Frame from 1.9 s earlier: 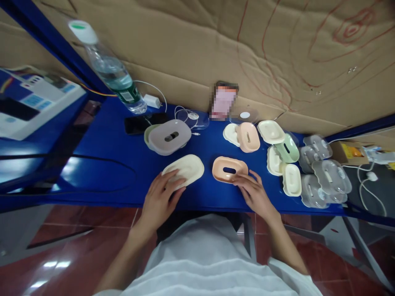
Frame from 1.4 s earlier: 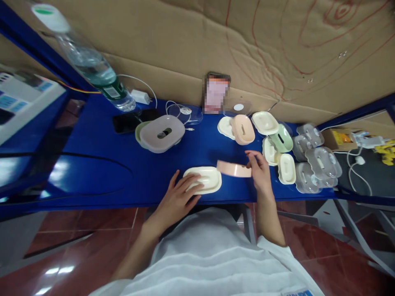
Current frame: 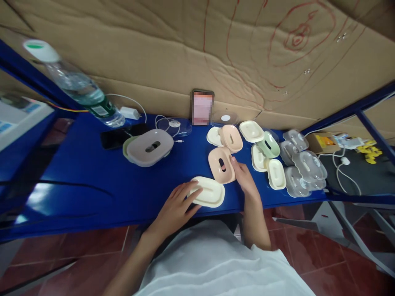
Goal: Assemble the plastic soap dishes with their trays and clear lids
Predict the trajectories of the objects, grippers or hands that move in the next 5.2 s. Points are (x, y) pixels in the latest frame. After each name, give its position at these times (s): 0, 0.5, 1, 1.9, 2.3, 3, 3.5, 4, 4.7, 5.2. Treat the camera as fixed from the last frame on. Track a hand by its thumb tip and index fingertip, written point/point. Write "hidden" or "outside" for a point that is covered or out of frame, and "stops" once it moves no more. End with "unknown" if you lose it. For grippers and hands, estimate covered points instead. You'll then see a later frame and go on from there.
cream soap tray: (207, 192) (187, 190) (191, 190) (243, 175) (210, 184) (192, 184) (195, 184) hidden hidden hidden
peach soap dish: (222, 165) (226, 179) (220, 182) (249, 176) (212, 181) (191, 183) (193, 182) (189, 184) (190, 189) (190, 192)
clear plastic lid: (224, 118) (224, 118) (224, 118) (224, 118) (224, 118) (228, 120) (216, 176) (194, 183) (194, 188) (195, 190)
peach soap dish: (231, 138) (231, 138) (231, 138) (231, 138) (231, 138) (231, 140) (226, 167) stops
left hand: (196, 204)/(202, 191) (177, 203)/(180, 189) (180, 201)/(180, 182) (171, 204)/(174, 191) (190, 202)/(193, 186) (183, 198)/(187, 188) (184, 197)/(185, 181) (185, 199)/(178, 175) (186, 204)/(182, 177) (187, 206)/(182, 177)
right hand: (232, 157)/(223, 169) (229, 188)/(229, 172) (224, 198)/(217, 186) (249, 192)/(244, 179) (219, 196)/(211, 187) (232, 125)/(234, 115) (222, 182)/(222, 184) (198, 198)/(190, 188) (200, 202)/(190, 194) (201, 203)/(188, 198)

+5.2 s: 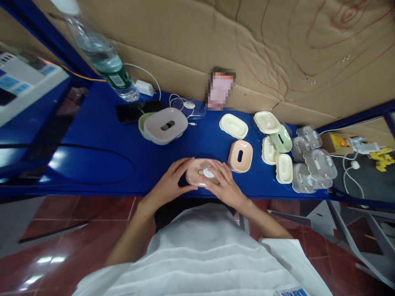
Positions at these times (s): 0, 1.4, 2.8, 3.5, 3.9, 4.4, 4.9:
peach soap dish: (203, 173) (242, 164) (317, 135) (320, 137) stops
clear plastic lid: (206, 173) (246, 165) (319, 133) (322, 137) stops
peach soap dish: (240, 156) (240, 156) (240, 156) (223, 158) (233, 154) (224, 153) (227, 159)
cream soap tray: (233, 126) (233, 126) (233, 126) (233, 126) (233, 126) (232, 132) (232, 160)
lavender soap dish: (166, 125) (166, 125) (166, 125) (167, 125) (190, 149) (182, 161) (181, 161)
left hand: (197, 186)/(193, 159) (196, 187)/(195, 159) (195, 181)/(200, 170) (174, 152)/(171, 136) (182, 169)/(185, 160) (196, 177)/(203, 167) (217, 171)/(222, 165)
right hand: (209, 186)/(198, 179) (243, 181)/(254, 166) (316, 121)/(337, 128) (230, 177)/(221, 171) (239, 172)/(234, 163) (239, 146)/(233, 139) (245, 178)/(256, 156)

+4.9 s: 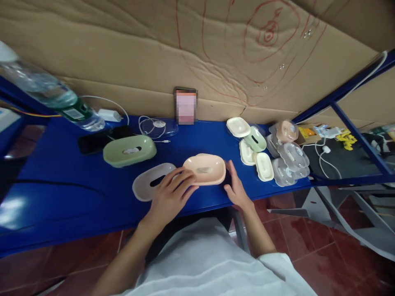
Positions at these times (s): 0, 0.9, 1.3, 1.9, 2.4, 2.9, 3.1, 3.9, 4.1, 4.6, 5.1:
peach soap dish: (205, 169) (210, 168) (224, 168) (192, 179) (191, 185) (190, 186) (191, 186) (185, 189) (187, 192) (215, 185) (248, 158)
cream soap tray: (204, 171) (211, 169) (225, 169) (192, 181) (191, 186) (190, 187) (191, 187) hidden hidden hidden hidden
clear plastic lid: hidden hidden hidden hidden (218, 160) (227, 171) (193, 187) (181, 195) (185, 198) (220, 192) (253, 164)
lavender soap dish: (154, 182) (154, 182) (158, 180) (155, 170) stops
left hand: (194, 184)/(198, 178) (198, 184)/(204, 176) (156, 199)/(158, 185) (181, 200)/(188, 190) (178, 202)/(185, 195) (179, 200)/(182, 187) (177, 199)/(173, 181) (181, 201)/(175, 180) (181, 201)/(175, 179) (184, 198)/(183, 182) (184, 200)/(185, 187)
right hand: (225, 185)/(232, 161) (219, 180)/(218, 169) (231, 181)/(228, 171) (228, 149)/(233, 138) (213, 167)/(218, 163) (227, 182)/(230, 169) (203, 198)/(199, 184) (191, 205)/(183, 190) (191, 204)/(184, 189) (212, 195)/(212, 180) (246, 162)/(248, 147)

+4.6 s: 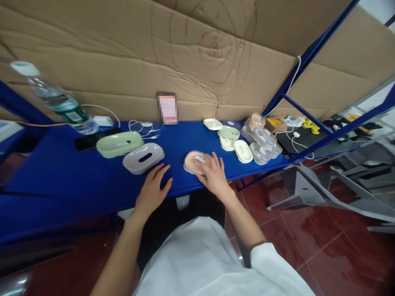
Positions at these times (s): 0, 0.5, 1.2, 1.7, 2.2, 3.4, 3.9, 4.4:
peach soap dish: (197, 163) (216, 131) (236, 116) (226, 119) (222, 121) (221, 119) (225, 124) (225, 124)
clear plastic lid: (198, 161) (217, 130) (224, 122) (227, 119) (224, 120) (222, 119) (227, 124) (227, 124)
lavender soap dish: (144, 158) (144, 158) (144, 158) (144, 158) (144, 158) (143, 158) (154, 166) (146, 163)
cream soap tray: (243, 151) (243, 151) (243, 151) (243, 151) (243, 151) (243, 151) (231, 169) (179, 176)
cream soap tray: (213, 124) (213, 124) (213, 124) (209, 126) (193, 128) stops
left hand: (171, 178)/(169, 166) (170, 179)/(171, 170) (170, 179)/(171, 171) (171, 179)/(171, 171) (191, 183)/(196, 176) (151, 177)/(150, 167) (154, 179)/(154, 168) (150, 177)/(149, 168)
right hand: (196, 174)/(194, 161) (220, 140)/(220, 129) (232, 116)/(238, 116) (227, 121)/(232, 117) (227, 120)/(230, 120) (227, 127)/(233, 121) (223, 177)/(223, 170) (186, 187)/(178, 174)

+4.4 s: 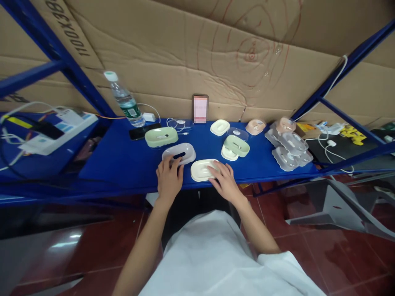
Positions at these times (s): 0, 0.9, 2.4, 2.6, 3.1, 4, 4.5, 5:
lavender soap dish: (179, 155) (197, 168) (194, 165) (193, 166) (195, 167) (262, 152) stops
cream soap tray: (205, 170) (201, 158) hidden hidden hidden hidden hidden hidden
clear plastic lid: (237, 134) (237, 134) (194, 164) (193, 165) (194, 165) (263, 151) stops
green soap dish: (236, 146) (236, 146) (236, 146) (236, 146) (236, 146) (236, 146) (243, 141) (219, 155)
cream soap tray: (229, 154) (229, 154) (229, 154) (229, 154) (229, 154) (229, 154) (229, 151) (217, 159)
left hand: (183, 167)/(181, 159) (195, 181)/(199, 171) (188, 177)/(185, 164) (189, 178)/(184, 166) (189, 179)/(185, 167) (190, 177)/(191, 170) (233, 167)/(231, 159) (211, 166)/(215, 156)
right hand: (211, 180)/(206, 168) (216, 174)/(209, 169) (200, 175)/(197, 164) (201, 176)/(195, 166) (201, 178)/(195, 164) (254, 159)/(265, 148) (244, 154)/(242, 149) (227, 166)/(221, 161)

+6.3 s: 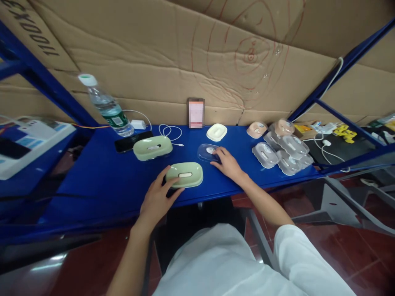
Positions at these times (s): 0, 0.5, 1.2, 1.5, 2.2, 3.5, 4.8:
green soap dish: (185, 174) (210, 178) (215, 173) (212, 175) (209, 174) (211, 169) (220, 144)
clear plastic lid: (209, 152) (210, 176) (215, 171) (213, 174) (208, 173) (211, 168) (221, 143)
left hand: (181, 188)/(179, 179) (205, 188)/(202, 169) (210, 184)/(208, 162) (209, 187)/(205, 165) (208, 186)/(200, 165) (204, 181)/(200, 163) (198, 164)/(201, 166)
right hand: (211, 162)/(210, 153) (213, 191)/(207, 180) (223, 186)/(214, 176) (225, 184)/(212, 176) (220, 183)/(208, 177) (216, 180)/(210, 168) (225, 156)/(225, 143)

